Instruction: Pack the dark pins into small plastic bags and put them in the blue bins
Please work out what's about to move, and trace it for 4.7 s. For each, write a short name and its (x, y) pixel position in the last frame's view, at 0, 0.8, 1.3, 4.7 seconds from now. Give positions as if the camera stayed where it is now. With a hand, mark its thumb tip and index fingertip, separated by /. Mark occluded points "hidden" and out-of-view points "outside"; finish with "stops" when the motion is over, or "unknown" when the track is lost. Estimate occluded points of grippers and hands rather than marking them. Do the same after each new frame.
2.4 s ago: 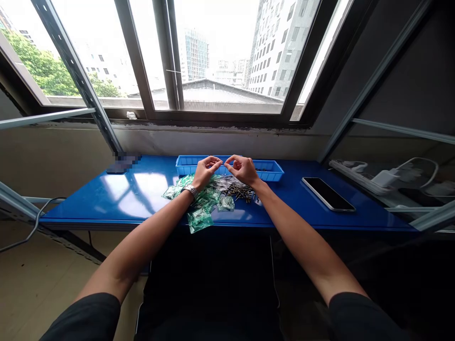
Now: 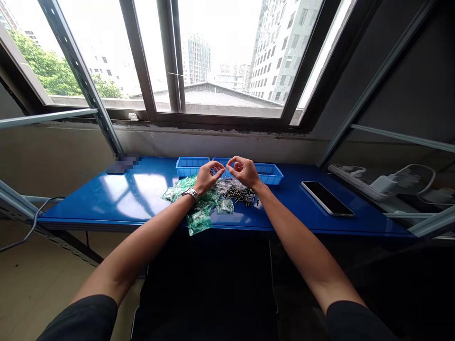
left hand: (227, 168)/(225, 170) (226, 166)/(224, 168) (226, 167)/(224, 169) (177, 226)/(191, 240)
right hand: (225, 168)/(228, 168) (225, 170)/(227, 170) (226, 169)/(229, 170) (272, 188)/(269, 184)

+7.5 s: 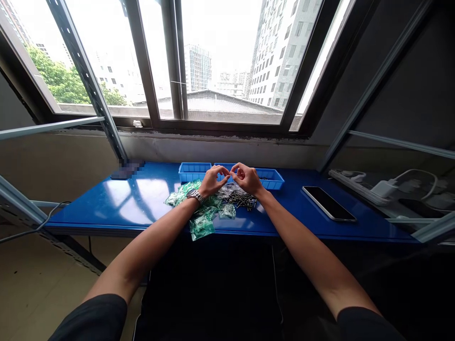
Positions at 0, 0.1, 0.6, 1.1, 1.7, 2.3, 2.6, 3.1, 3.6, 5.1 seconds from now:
right hand: (230, 174)/(232, 174) (231, 173)/(234, 175) (231, 175)/(233, 175) (230, 177)/(232, 177) (230, 175)/(232, 176) (229, 180)/(230, 179) (231, 175)/(233, 174) (229, 179)/(231, 178) (230, 176)/(232, 175) (262, 207)/(264, 208)

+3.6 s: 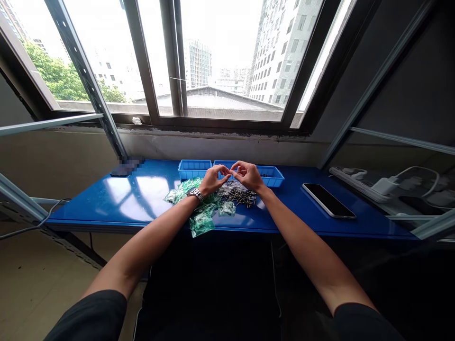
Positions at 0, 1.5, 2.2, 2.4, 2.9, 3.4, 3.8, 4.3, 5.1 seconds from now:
small dark pin: hidden (258, 203) (231, 172) stops
right hand: (230, 173)/(232, 173) (262, 204)/(263, 205) (232, 174)/(232, 173) (232, 175)/(231, 175) (232, 174)/(234, 176) (233, 173)/(234, 174) (230, 178)/(232, 178) (232, 174)/(234, 174) (232, 174)/(234, 174)

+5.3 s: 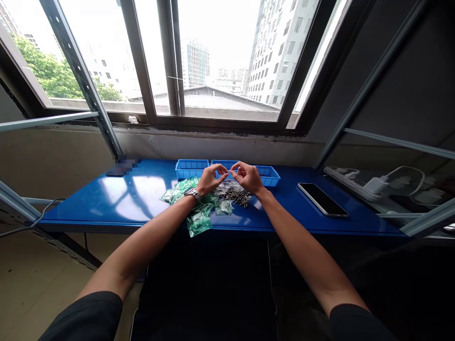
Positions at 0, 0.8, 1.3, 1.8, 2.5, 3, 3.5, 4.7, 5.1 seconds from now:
small dark pin: (230, 171) (229, 172) (228, 172) (229, 172) (261, 169) hidden hidden hidden hidden
small dark pin: hidden hidden hidden hidden hidden (247, 193) (251, 193) (228, 170) (227, 171)
right hand: (229, 172)/(231, 173) (229, 174)/(231, 174) (227, 177)/(229, 177) (230, 173)/(231, 174) (261, 169)/(263, 171) (246, 193)/(253, 195) (252, 192)/(253, 194) (230, 172)/(232, 173) (226, 174)/(229, 175)

